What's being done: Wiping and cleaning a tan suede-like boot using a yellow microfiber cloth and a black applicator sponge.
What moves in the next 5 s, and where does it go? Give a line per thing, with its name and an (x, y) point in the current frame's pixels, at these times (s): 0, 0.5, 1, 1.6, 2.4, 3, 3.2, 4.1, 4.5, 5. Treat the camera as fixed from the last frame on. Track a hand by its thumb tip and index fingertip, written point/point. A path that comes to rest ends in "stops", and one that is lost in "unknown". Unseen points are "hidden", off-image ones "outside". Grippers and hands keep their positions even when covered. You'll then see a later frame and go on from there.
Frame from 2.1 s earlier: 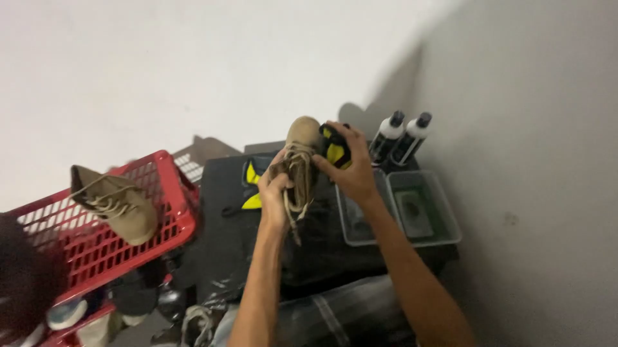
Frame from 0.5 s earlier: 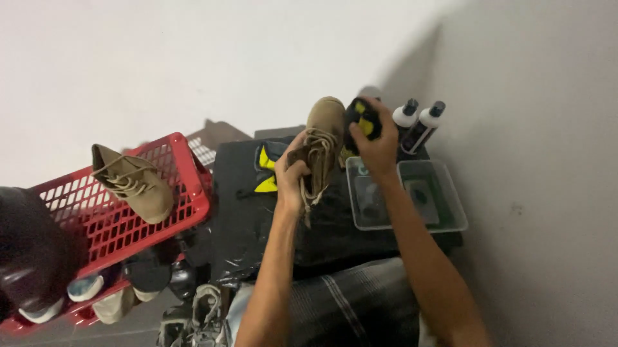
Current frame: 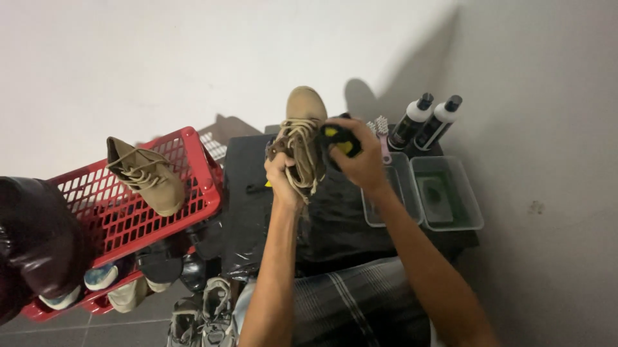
tan lace-up boot: (302, 140) (319, 138) (327, 133) (345, 155) (356, 168) (325, 153) (346, 161) (350, 158) (316, 150) (336, 163)
yellow and gray microfiber cloth: (339, 142) (360, 127) (363, 119) (387, 108) (380, 111) (340, 141) (367, 114) (368, 119) (332, 147) (349, 127)
left hand: (295, 161)/(298, 161) (305, 159)/(301, 127) (340, 161)/(293, 116) (362, 174)/(330, 126) (370, 188)/(344, 129) (347, 178)/(314, 125) (355, 172)/(323, 125) (366, 176)/(334, 123) (341, 168)/(305, 121) (355, 181)/(316, 144)
right hand: (328, 147)/(330, 121) (349, 132)/(359, 104) (349, 124)/(364, 113) (372, 112)/(393, 85) (374, 116)/(367, 106) (324, 163)/(331, 164) (363, 125)/(387, 93) (368, 131)/(352, 129) (326, 182)/(312, 162) (343, 135)/(337, 115)

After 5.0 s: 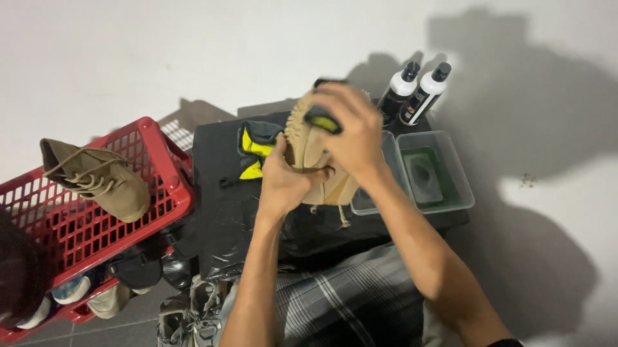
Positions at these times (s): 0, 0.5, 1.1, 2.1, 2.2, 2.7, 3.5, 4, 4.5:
tan lace-up boot: (314, 152) (322, 155) (326, 161) (283, 112) (284, 112) (318, 128) (329, 161) (323, 158) (322, 159)
yellow and gray microfiber cloth: (324, 111) (341, 99) (387, 87) (391, 123) (341, 160) (352, 123) (351, 107) (344, 111) (346, 108)
left hand: (336, 174)/(290, 131) (344, 178)/(296, 133) (316, 170)/(333, 161) (254, 105)/(274, 109) (254, 99)/(271, 103) (306, 128)/(295, 122) (300, 133)/(299, 136) stops
right hand: (319, 121)/(309, 98) (328, 102)/(325, 96) (364, 107)/(409, 53) (369, 132)/(398, 105) (314, 196)/(331, 142) (347, 114)/(337, 108) (334, 105)/(332, 105) (321, 114)/(326, 113) (323, 110)/(324, 111)

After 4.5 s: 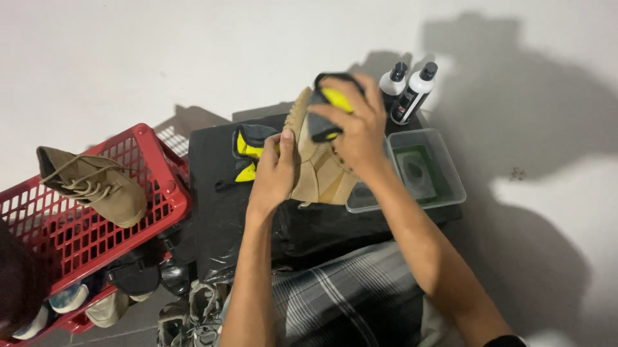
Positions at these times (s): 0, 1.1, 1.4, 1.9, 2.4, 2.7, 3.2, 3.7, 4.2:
tan lace-up boot: (313, 156) (286, 130) (302, 150) (320, 146) (315, 148) (335, 159) (324, 116) (287, 124) (308, 139)
yellow and gray microfiber cloth: (334, 106) (299, 153) (315, 121) (362, 91) (326, 116) (352, 98) (373, 114) (366, 119) (365, 139)
left hand: (289, 129)/(290, 138) (276, 127)/(265, 133) (288, 132)/(282, 135) (300, 130)/(297, 136) (302, 134)/(293, 143) (331, 147)/(304, 143) (305, 100)/(315, 111) (267, 128)/(304, 113) (274, 131)/(330, 141)
right hand: (312, 109)/(313, 109) (282, 165)/(285, 141) (303, 124)/(304, 109) (358, 81)/(367, 64) (306, 129)/(310, 102) (341, 100)/(345, 82) (346, 120)/(351, 100) (357, 108)/(364, 86) (344, 148)/(361, 114)

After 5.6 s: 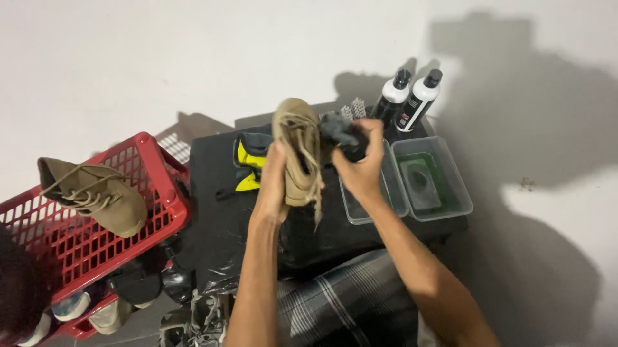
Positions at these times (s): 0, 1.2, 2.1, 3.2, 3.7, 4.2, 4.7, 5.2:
tan lace-up boot: (297, 149) (261, 126) (262, 123) (317, 171) (315, 170) (319, 176) (311, 156) (285, 156)
yellow and gray microfiber cloth: (343, 136) (306, 158) (314, 132) (356, 111) (339, 128) (332, 130) (344, 119) (351, 120)
left hand: (280, 144)/(293, 136) (250, 122)/(266, 123) (258, 126)/(263, 140) (306, 156)/(296, 156) (304, 156)/(293, 160) (307, 159)/(297, 164) (291, 137)/(303, 147) (268, 143)/(316, 158)
right hand: (337, 149)/(355, 128) (295, 173)/(295, 154) (286, 165)/(304, 128) (350, 111)/(364, 94) (331, 129)/(331, 116) (311, 144)/(330, 107) (343, 109)/(358, 100) (368, 109)/(358, 106)

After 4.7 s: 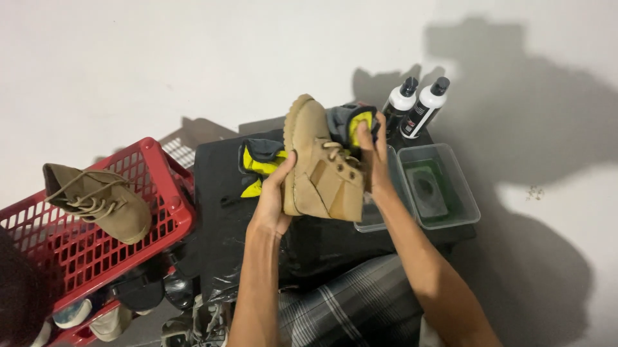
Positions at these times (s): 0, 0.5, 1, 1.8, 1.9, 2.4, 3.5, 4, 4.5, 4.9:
tan lace-up boot: (320, 164) (292, 163) (266, 164) (231, 149) (229, 147) (243, 140) (249, 144) (240, 142) (265, 148) (249, 128)
yellow and gray microfiber cloth: (352, 126) (359, 127) (309, 162) (277, 166) (276, 166) (292, 138) (323, 152) (287, 195) (271, 102) (261, 149)
left hand: (301, 146)/(310, 154) (276, 150)/(323, 165) (247, 149)/(292, 150) (202, 133)/(237, 127) (214, 135)/(241, 131) (250, 145)/(262, 150) (216, 138)/(247, 144) (217, 148)/(244, 160) (292, 158)/(273, 144) (287, 166)/(268, 153)
right hand: (353, 117)/(366, 107) (377, 117)/(365, 113) (305, 185)/(321, 178) (273, 204)/(280, 175) (271, 195)/(264, 181) (283, 162)/(267, 148) (330, 151)/(335, 138) (271, 196)/(264, 187) (287, 119)/(252, 95) (267, 174)/(255, 174)

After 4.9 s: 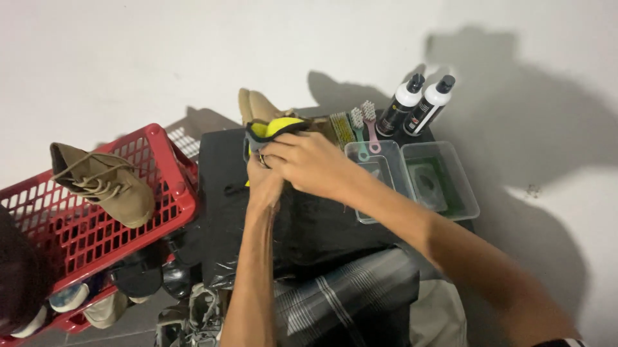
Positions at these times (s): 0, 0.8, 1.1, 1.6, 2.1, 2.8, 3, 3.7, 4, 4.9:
tan lace-up boot: (263, 114) (290, 130) (275, 130) (284, 137) (270, 137) (256, 134) (252, 137) (324, 151) (316, 144) (289, 119)
yellow and gray microfiber cloth: (275, 133) (293, 79) (314, 127) (313, 136) (304, 205) (272, 178) (242, 201) (365, 92) (342, 103) (318, 143)
left hand: (298, 153)/(279, 140) (294, 142)/(293, 128) (265, 122)/(286, 138) (286, 123)/(285, 118) (233, 145)/(253, 118) (230, 153)/(253, 125) (240, 151)/(264, 124) (298, 138)/(321, 122) (300, 120)/(319, 109) (276, 103)/(282, 99)
right hand: (280, 159)/(268, 158) (300, 98)/(288, 79) (315, 125)/(301, 109) (316, 145)/(302, 124) (301, 189)/(293, 177) (281, 203)/(256, 193) (271, 224)/(252, 207) (372, 111)/(375, 89) (343, 132)/(351, 116) (317, 182)/(307, 168)

